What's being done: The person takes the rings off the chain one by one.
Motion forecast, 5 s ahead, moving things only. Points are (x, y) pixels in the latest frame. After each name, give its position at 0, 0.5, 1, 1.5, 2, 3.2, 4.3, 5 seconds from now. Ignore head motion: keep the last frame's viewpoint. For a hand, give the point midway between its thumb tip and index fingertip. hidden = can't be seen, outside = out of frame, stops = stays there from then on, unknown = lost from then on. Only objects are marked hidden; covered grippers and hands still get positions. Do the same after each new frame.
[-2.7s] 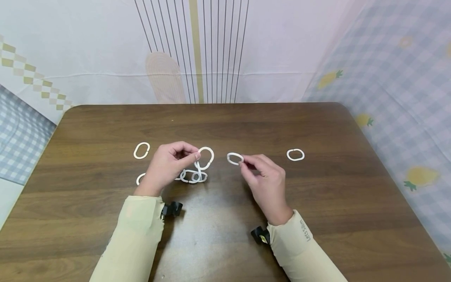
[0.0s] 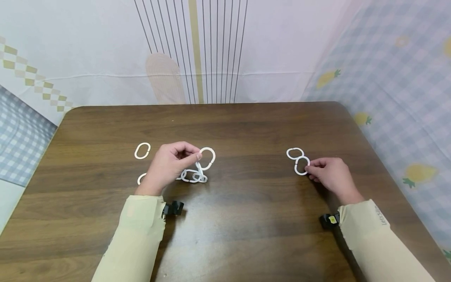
white plastic ring: (302, 165) (314, 163) (314, 162) hidden hidden (311, 162) stops
right hand: (308, 168) (319, 166) (317, 163) (300, 160) (278, 159) (233, 161) (208, 177) (204, 178)

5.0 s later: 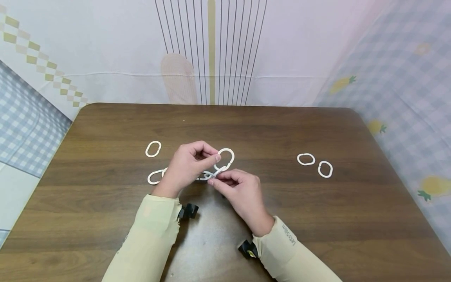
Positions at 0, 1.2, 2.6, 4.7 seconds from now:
white plastic ring chain: (208, 174) (208, 173) (203, 172) (194, 173)
white plastic ring: (225, 159) (222, 158) (215, 156) (173, 148)
left hand: (221, 157) (219, 156) (213, 153) (171, 146)
right hand: (213, 179) (222, 173) (230, 168) (231, 168)

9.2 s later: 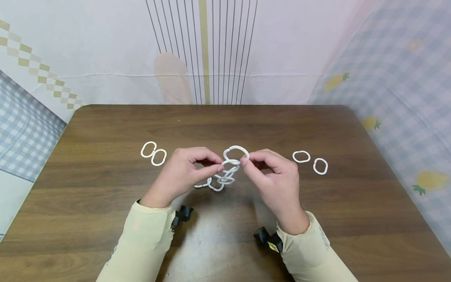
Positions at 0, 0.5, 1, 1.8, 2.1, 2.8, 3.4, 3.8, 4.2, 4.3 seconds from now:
white plastic ring chain: (222, 177) (221, 177) (217, 176) (213, 174) (213, 175) (212, 176) (210, 174) stops
white plastic ring: (236, 154) (238, 154) (236, 156) (232, 161) (232, 162) (230, 167) (231, 166) (233, 163) (236, 159) (238, 158)
white plastic ring: (230, 165) (228, 165) (224, 162) (219, 157) (217, 157) (216, 158) (213, 155) stops
left hand: (224, 169) (222, 166) (219, 163) (213, 158) (211, 157) (211, 156) (206, 155) stops
right hand: (244, 159) (245, 160) (243, 161) (240, 165) (240, 165) (238, 169) (240, 168) (242, 166) (244, 162) (246, 160)

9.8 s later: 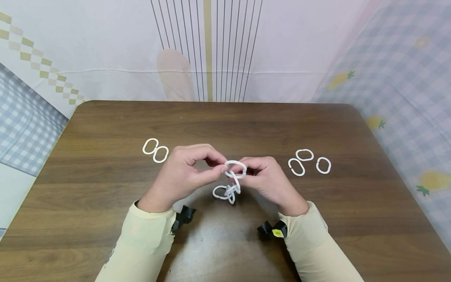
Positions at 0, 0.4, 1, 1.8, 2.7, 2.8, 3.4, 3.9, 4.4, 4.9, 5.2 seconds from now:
white plastic ring chain: (229, 188) (233, 185) (235, 182) (235, 181) (236, 179) stops
white plastic ring: (235, 169) (230, 165) (230, 169) (232, 173) (218, 169) (216, 169) (191, 158) (173, 153) (173, 162) stops
left hand: (227, 168) (224, 166) (225, 170) (228, 177) (214, 169) (210, 168) (188, 157) (170, 152) (168, 160) (164, 159) (168, 156)
right hand: (232, 175) (238, 169) (239, 165) (241, 165) stops

